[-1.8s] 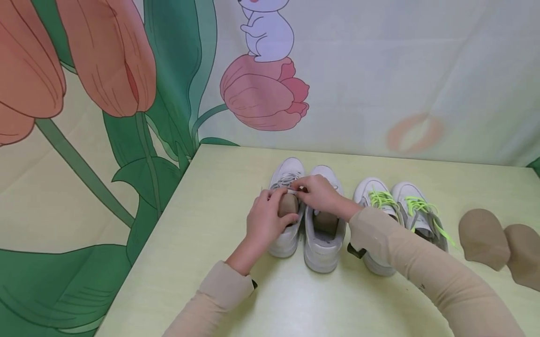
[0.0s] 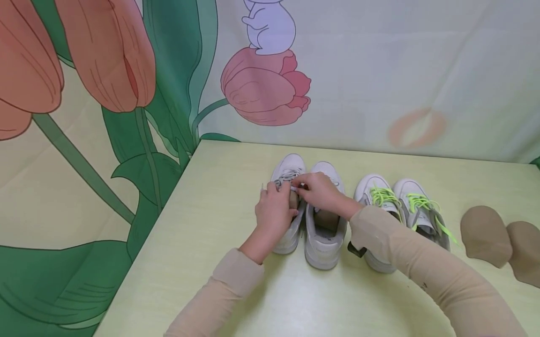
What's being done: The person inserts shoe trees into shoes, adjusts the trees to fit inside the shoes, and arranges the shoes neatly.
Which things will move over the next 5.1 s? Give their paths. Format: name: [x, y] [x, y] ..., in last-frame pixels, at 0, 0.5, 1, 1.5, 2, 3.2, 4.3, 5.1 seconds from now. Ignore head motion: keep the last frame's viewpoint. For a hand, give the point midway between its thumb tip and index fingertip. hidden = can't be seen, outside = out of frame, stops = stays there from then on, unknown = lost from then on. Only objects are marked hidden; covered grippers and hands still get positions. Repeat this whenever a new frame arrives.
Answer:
left hand: [286, 195] [285, 195] [282, 194] [276, 197] [275, 197] [281, 196] stops

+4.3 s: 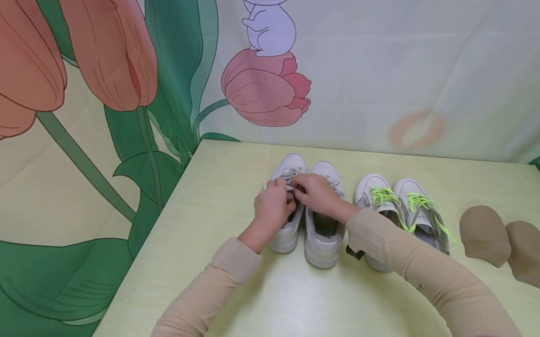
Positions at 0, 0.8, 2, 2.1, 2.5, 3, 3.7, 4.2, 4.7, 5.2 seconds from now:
left hand: [280, 192] [280, 192] [267, 189] [267, 189] [266, 185] [267, 184] [270, 182] stops
right hand: [284, 186] [284, 186] [284, 196] [284, 195] [289, 195] [305, 194] [338, 183] [360, 179] [379, 179] [392, 183]

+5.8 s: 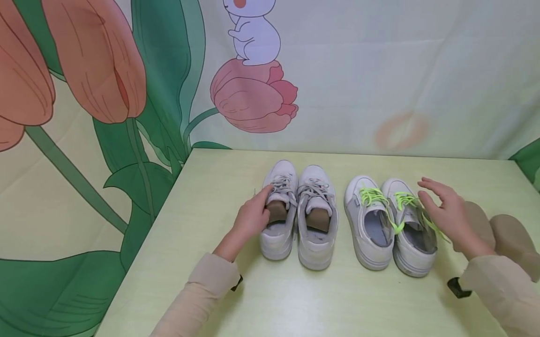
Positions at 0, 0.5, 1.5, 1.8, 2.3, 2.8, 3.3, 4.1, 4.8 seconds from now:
left hand: [264, 193] [264, 195] [262, 195] [261, 195] [263, 191] [276, 186] [296, 182] [323, 185] [349, 193]
right hand: [396, 185] [413, 186] [434, 195] [435, 199] [438, 205] [439, 210] [436, 213] stops

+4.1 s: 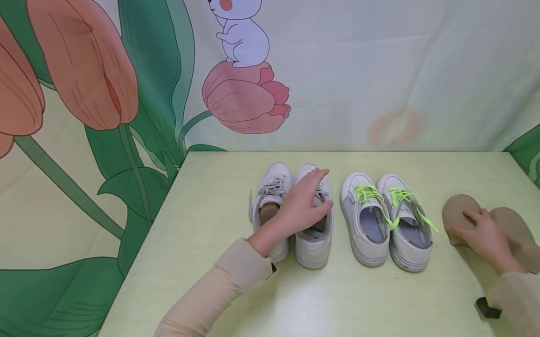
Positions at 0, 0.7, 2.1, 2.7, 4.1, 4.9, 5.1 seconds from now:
left hand: [317, 184] [343, 191] [367, 189] [369, 181] [351, 205] [350, 200] [350, 196]

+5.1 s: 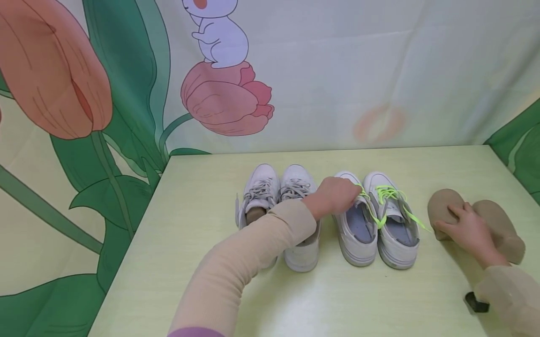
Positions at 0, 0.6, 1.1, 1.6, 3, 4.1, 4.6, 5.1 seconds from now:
brown shoe tree: [448, 215] [447, 214] [452, 208] [454, 202] [412, 213] [379, 238] [373, 238] [372, 235]
right hand: [416, 206] [415, 205] [422, 200] [424, 196] [388, 208] [361, 232] [354, 230] [352, 224]

